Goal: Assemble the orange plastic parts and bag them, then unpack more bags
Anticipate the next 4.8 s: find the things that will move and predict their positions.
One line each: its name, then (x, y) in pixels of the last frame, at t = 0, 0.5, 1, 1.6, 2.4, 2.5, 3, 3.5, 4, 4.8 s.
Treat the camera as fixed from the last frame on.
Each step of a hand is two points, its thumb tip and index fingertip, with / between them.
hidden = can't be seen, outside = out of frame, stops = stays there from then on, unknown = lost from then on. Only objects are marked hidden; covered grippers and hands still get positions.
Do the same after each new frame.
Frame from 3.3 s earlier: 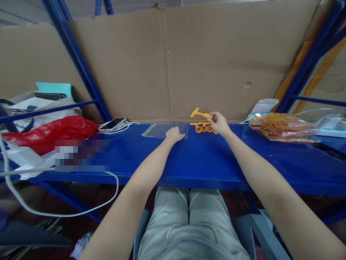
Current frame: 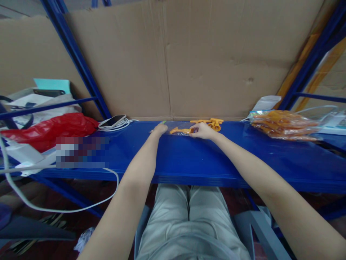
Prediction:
orange T-shaped plastic part: (181, 131) (177, 130) (172, 129) (169, 132) (169, 130) (169, 131) (169, 131) (174, 133) stops

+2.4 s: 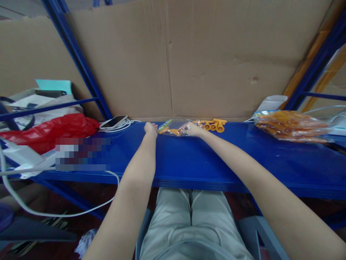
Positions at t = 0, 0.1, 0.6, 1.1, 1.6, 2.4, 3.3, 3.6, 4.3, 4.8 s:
clear plastic bag with green header: (176, 128) (176, 128) (177, 128) (179, 128) (179, 126) (181, 129) (180, 130) (180, 131) (181, 131) (185, 135)
orange T-shaped plastic part: (170, 131) (170, 132) (171, 132) (175, 134) (175, 136) (174, 135) (174, 136) (174, 136) (174, 137) (179, 141)
orange T-shaped plastic part: (220, 126) (220, 126) (220, 126) (220, 126) (220, 126) (218, 125) (227, 124) (218, 111) (198, 129) (194, 130)
left hand: (150, 123)/(155, 122) (150, 123)/(155, 122) (155, 121)/(159, 117) (176, 124)/(180, 121) (176, 123)/(179, 121) (178, 126)/(179, 124) (177, 126)/(177, 124) (177, 126)/(177, 124) (179, 127)/(179, 124) (187, 127)/(187, 126)
right hand: (180, 131)/(177, 133) (179, 132)/(176, 133) (179, 133)/(177, 135) (179, 133)/(178, 133) (178, 134)/(176, 135) (216, 123)/(212, 124) (233, 130)/(235, 127) (220, 113)/(221, 111) (200, 130)/(199, 126) (193, 131)/(192, 130)

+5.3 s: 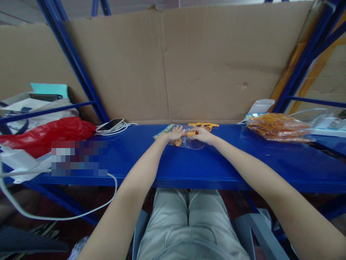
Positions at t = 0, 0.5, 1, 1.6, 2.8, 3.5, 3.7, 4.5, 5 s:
clear plastic bag with green header: (184, 137) (188, 138) (188, 137) (189, 136) (183, 134) (182, 135) (182, 135) (178, 134) (175, 134)
orange T-shaped plastic part: (176, 143) (181, 141) (181, 140) (181, 139) (180, 138) (181, 139) (181, 139) (171, 138) (168, 140)
orange T-shaped plastic part: (189, 134) (191, 133) (190, 132) (185, 132) (181, 131) (182, 132) (183, 132) (177, 132) (173, 133)
orange T-shaped plastic part: (211, 126) (211, 126) (211, 126) (211, 126) (211, 126) (211, 126) (211, 126) (210, 129) (217, 133)
right hand: (191, 138)/(185, 133) (193, 135)/(189, 130) (197, 136)/(195, 131) (190, 135)/(194, 136) (192, 139)/(187, 137) (191, 138)/(182, 132) (193, 136)/(185, 134) (212, 130)/(208, 125) (220, 135)/(220, 134)

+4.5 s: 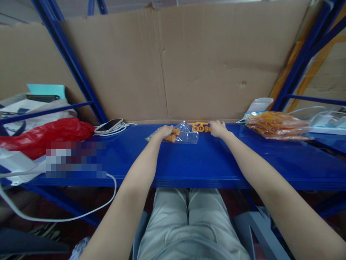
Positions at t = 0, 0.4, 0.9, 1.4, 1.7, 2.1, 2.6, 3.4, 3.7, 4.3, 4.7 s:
clear plastic bag with green header: (177, 134) (174, 134) (174, 135) (174, 137) (178, 138) (179, 138) (181, 138) (183, 136) (183, 136) (180, 138) (180, 138)
orange T-shaped plastic part: (170, 138) (167, 140) (168, 140) (170, 141) (173, 142) (174, 142) (177, 141) hidden hidden hidden hidden
orange T-shaped plastic part: (209, 129) (215, 132) (212, 126) (198, 134) (195, 132) (194, 132) (194, 132) (193, 132) (192, 132) (189, 135) (187, 134)
left hand: (172, 126)/(172, 130) (168, 124)/(167, 129) (172, 124)/(173, 130) (176, 126)/(176, 131) (181, 126)/(181, 130) (182, 126)/(183, 129) (183, 126)/(184, 129) (185, 129)/(187, 126) (186, 131)/(187, 126) (183, 129)/(186, 128) (181, 128)/(185, 126)
right hand: (211, 129)/(207, 124) (219, 134)/(219, 133) (216, 128)/(215, 128) (203, 135)/(204, 136) (201, 135)/(203, 138) (200, 135)/(200, 135) (199, 134)/(199, 132) (196, 132)/(195, 133) (195, 132)/(194, 133) (190, 134)/(189, 135) (187, 141)/(184, 130)

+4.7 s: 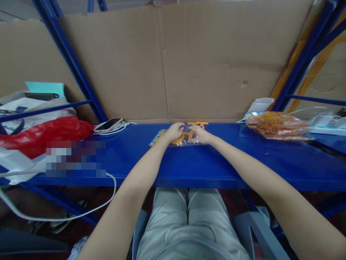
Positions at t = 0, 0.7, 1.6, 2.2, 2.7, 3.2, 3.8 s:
left hand: (181, 128)/(185, 125) (180, 128)/(182, 124) (178, 126)/(182, 123) (178, 124)/(183, 122) (177, 126)/(181, 126) (178, 127)/(178, 127) (179, 127)/(178, 130)
right hand: (187, 141)/(184, 130) (188, 137)/(189, 138) (185, 141)/(184, 140) (182, 144)/(180, 144) stops

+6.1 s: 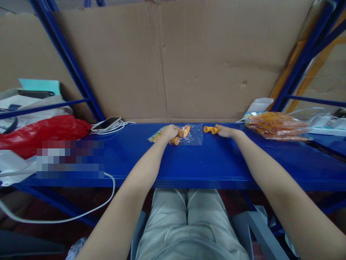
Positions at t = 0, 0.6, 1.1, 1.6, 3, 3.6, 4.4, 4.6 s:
orange T-shaped plastic part: (215, 131) (221, 130) (207, 132) (193, 134) (180, 131) stops
orange T-shaped plastic part: (208, 129) (208, 129) (208, 129) (208, 129) (208, 129) (208, 129) (226, 124) (226, 125)
left hand: (176, 129)/(175, 130) (178, 125)/(177, 130) (186, 126)/(183, 131) (172, 124)/(171, 127) (168, 129)/(166, 130) (173, 125)/(174, 127) (175, 127)/(176, 130) (174, 128)/(175, 130)
right hand: (215, 131)/(212, 127) (224, 132)/(221, 131) (210, 134)/(205, 134) (196, 135)/(193, 137) (189, 138)/(189, 141) (191, 135)/(184, 135) (220, 129)/(215, 121) (221, 129)/(219, 121)

